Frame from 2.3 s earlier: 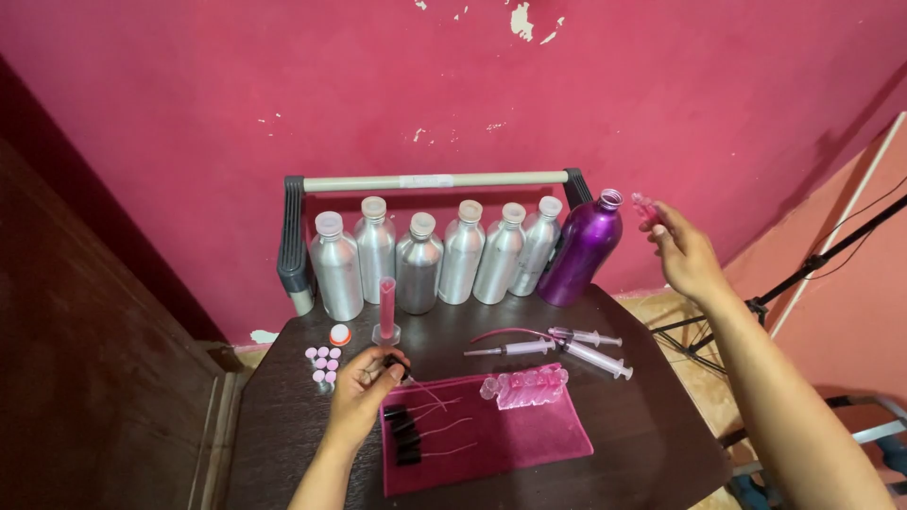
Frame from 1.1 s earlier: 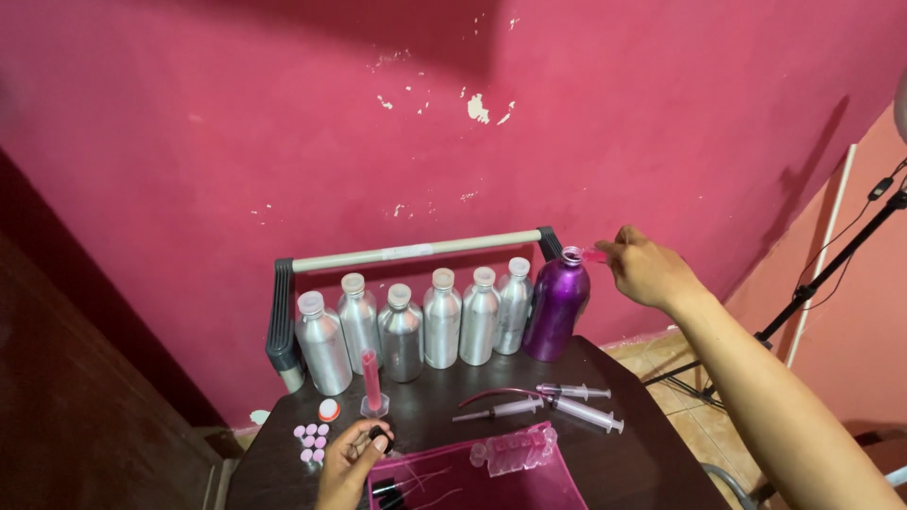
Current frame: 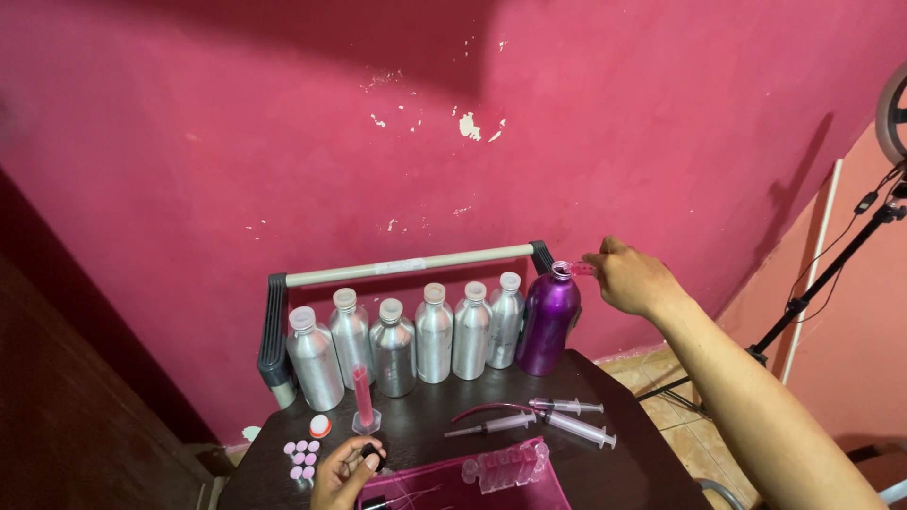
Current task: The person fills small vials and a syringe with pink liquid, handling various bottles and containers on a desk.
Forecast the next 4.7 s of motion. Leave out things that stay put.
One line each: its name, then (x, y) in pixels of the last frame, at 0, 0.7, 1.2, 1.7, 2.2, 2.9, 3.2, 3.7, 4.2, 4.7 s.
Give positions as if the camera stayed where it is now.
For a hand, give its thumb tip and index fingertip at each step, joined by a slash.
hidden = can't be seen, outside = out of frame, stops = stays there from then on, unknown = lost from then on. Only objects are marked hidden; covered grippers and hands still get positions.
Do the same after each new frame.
small clear glass vial: (581, 269) (581, 269) (577, 264) (574, 260) (581, 259) (594, 257) (636, 401) outside outside outside
black spray cap with dip tube: (373, 455) (374, 456) (375, 456) (374, 458) (371, 460) (372, 459) (379, 465) (386, 480) (382, 498) (383, 497)
left hand: (377, 458)/(382, 446) (377, 458)/(383, 447) (379, 459)/(384, 449) (378, 460)/(384, 450) (377, 463)/(383, 452) (377, 458)/(382, 451) (389, 469)/(391, 460) (396, 489)/(390, 475) (384, 500)/(391, 493) (379, 493)/(388, 490)
right hand: (597, 267)/(587, 269) (595, 266)/(585, 267) (589, 264)/(575, 255) (586, 257)/(570, 256) (563, 264)/(567, 249) (610, 258)/(613, 250) (660, 418)/(641, 382) outside outside/(580, 503) outside/(580, 508)

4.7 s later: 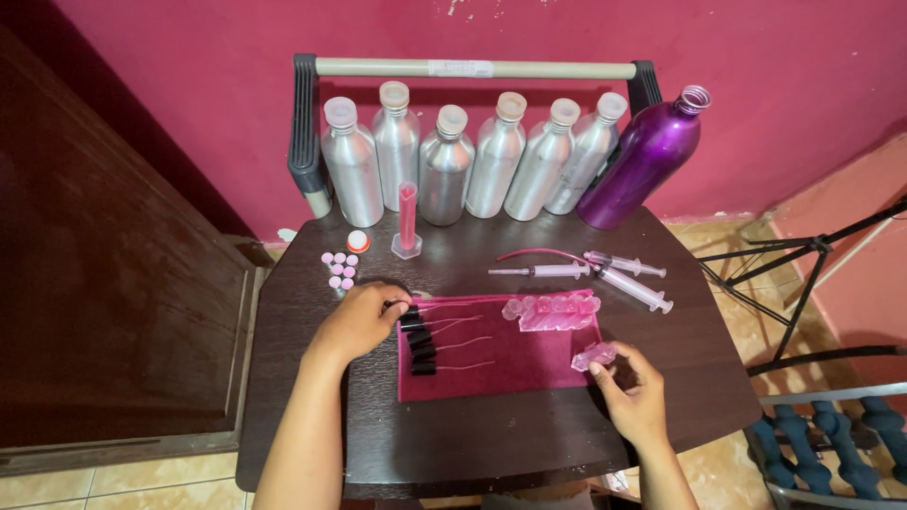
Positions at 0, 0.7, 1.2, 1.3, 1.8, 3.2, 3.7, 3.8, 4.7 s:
small clear glass vial: (594, 357) (554, 356) (509, 325) (509, 323) (507, 312) (514, 325) stops
black spray cap with dip tube: (407, 309) (408, 307) (406, 306) (405, 306) (407, 307) hidden hidden hidden (417, 329)
left hand: (403, 305)/(412, 304) (408, 304)/(414, 302) (409, 303)/(417, 300) (409, 305)/(417, 300) (411, 306)/(418, 300) (448, 378)/(438, 278) (432, 349)/(434, 280) (433, 351)/(433, 281) (431, 355)/(431, 305)
right hand: (594, 365)/(599, 350) (562, 369)/(561, 354) (523, 335)/(521, 317) (524, 335)/(521, 314) (527, 329)/(525, 307) (576, 393)/(583, 379) (576, 379)/(581, 362) (575, 380)/(580, 363) (577, 387)/(578, 371)

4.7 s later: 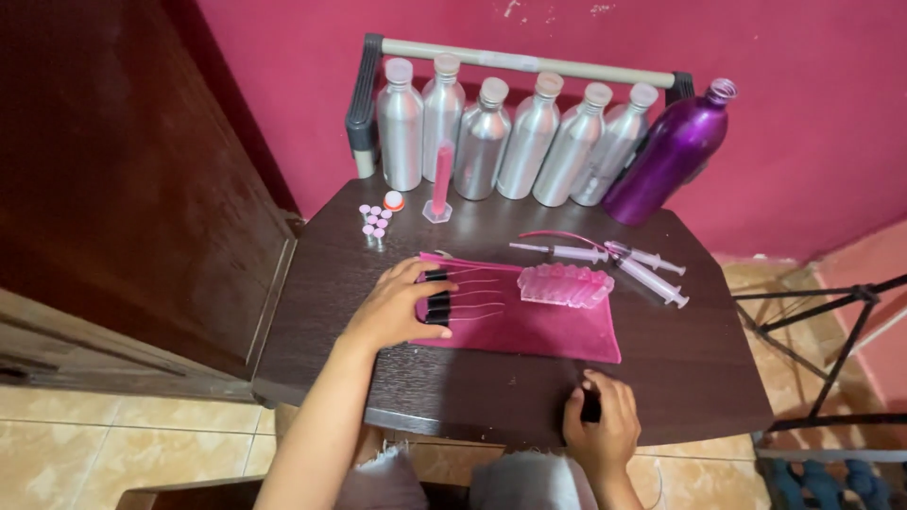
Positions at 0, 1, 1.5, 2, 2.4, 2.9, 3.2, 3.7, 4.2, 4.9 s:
small clear glass vial: (530, 288) (530, 288) (530, 288) (530, 288) (530, 288) (530, 288) (530, 288) (543, 304) (548, 299) (546, 292)
row of small glass vials: (568, 286) (568, 286) (568, 286) (568, 286) (568, 286) (568, 286) (568, 286) (566, 311) (558, 316) (555, 322)
left hand: (447, 336)/(455, 291) (439, 370)/(448, 286) (432, 368)/(440, 281) (419, 307)/(419, 265) (352, 256)/(367, 271) (303, 252)/(311, 227) (398, 277)/(406, 254) (548, 336)/(558, 283) (550, 320)/(554, 297) (553, 323)/(556, 300)

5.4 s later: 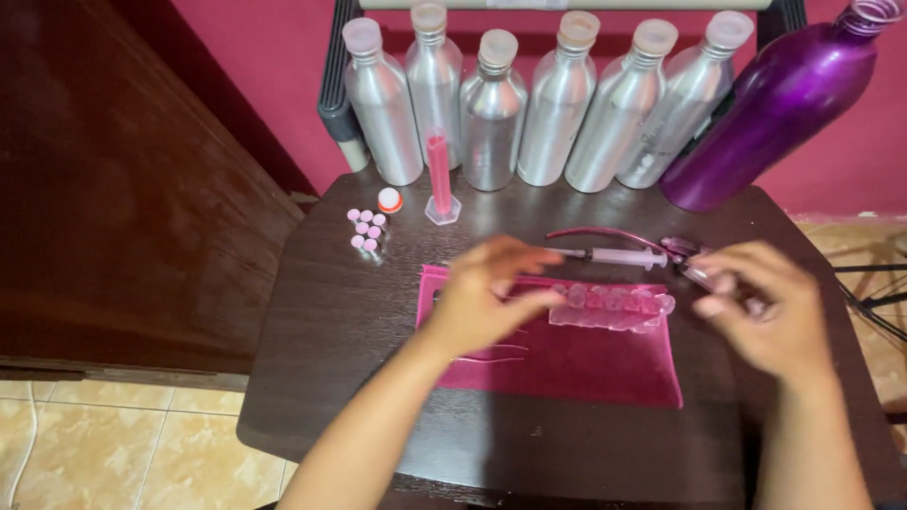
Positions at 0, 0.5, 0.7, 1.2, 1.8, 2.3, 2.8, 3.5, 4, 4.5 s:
left hand: (543, 295)/(546, 267) (247, 211)/(250, 205) (305, 229)/(308, 249) (312, 237)/(319, 220) (312, 233)/(302, 204) (309, 236)/(304, 210) (309, 235)/(293, 206) (309, 234)/(291, 200) (308, 234)/(311, 213) (306, 230)/(314, 216)

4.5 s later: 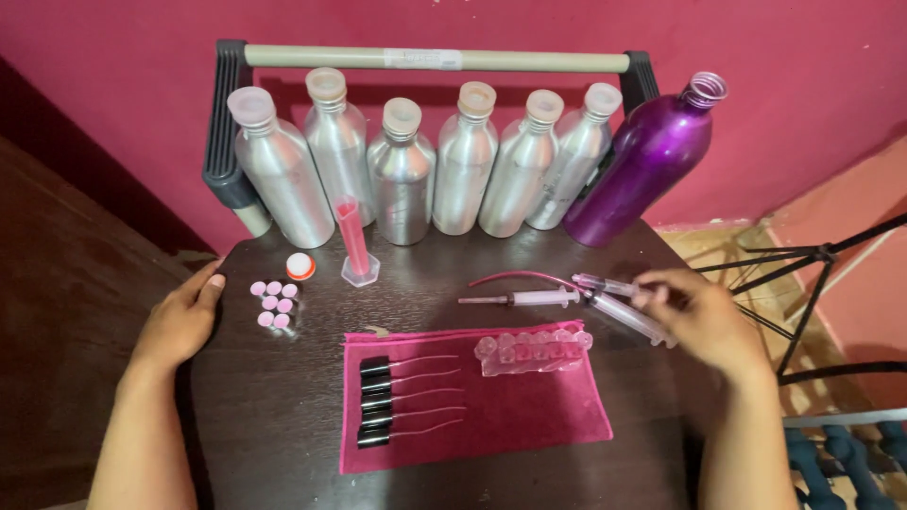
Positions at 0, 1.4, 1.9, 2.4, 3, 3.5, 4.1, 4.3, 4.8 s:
large syringe with pink tube: (628, 316) (544, 264) (534, 271) stops
small syringe with short tip: (616, 288) (616, 288) (616, 288) (616, 266) (620, 244) (612, 260) (571, 209) (469, 171) (357, 161)
left hand: (216, 277)/(223, 261) (227, 268)/(229, 256) (227, 265)/(230, 256) (225, 266)/(229, 256) (225, 267)/(227, 256) (223, 266)/(227, 256) (238, 261)/(241, 257) (241, 259)/(245, 255) (248, 259)/(254, 253)
right hand: (643, 298)/(636, 281) (550, 280)/(544, 254) (547, 272)/(540, 256) (628, 280)/(619, 268) (626, 264)/(622, 245) (617, 274)/(621, 255) (599, 216)/(597, 191) (504, 175)/(496, 142) (405, 154)/(415, 136)

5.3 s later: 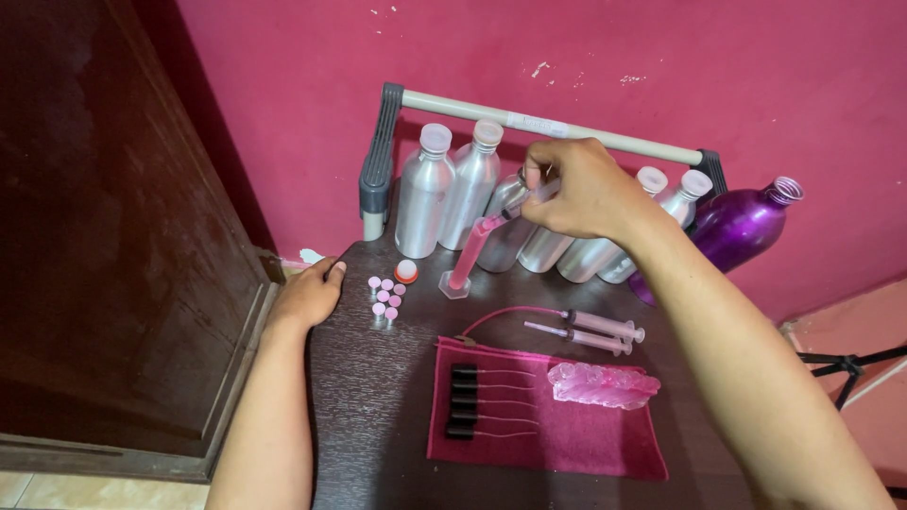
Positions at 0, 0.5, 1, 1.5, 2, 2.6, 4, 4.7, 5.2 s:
small syringe with short tip: (530, 200) (526, 198) (523, 200) (516, 204) (514, 202) (511, 204) (608, 313) stops
left hand: (341, 264)/(340, 261) (341, 263)/(341, 260) (341, 262)/(339, 259) (341, 264)/(339, 262) (341, 263)/(339, 261) (340, 264)/(340, 262) (337, 269)/(328, 268) stops
right hand: (525, 203)/(534, 190) (521, 202)/(527, 187) (521, 200)/(528, 186) (523, 196)/(527, 185) (523, 190)/(528, 182) (535, 181)/(532, 182) (629, 320)/(624, 299) (652, 358)/(639, 309) (644, 361)/(635, 318)

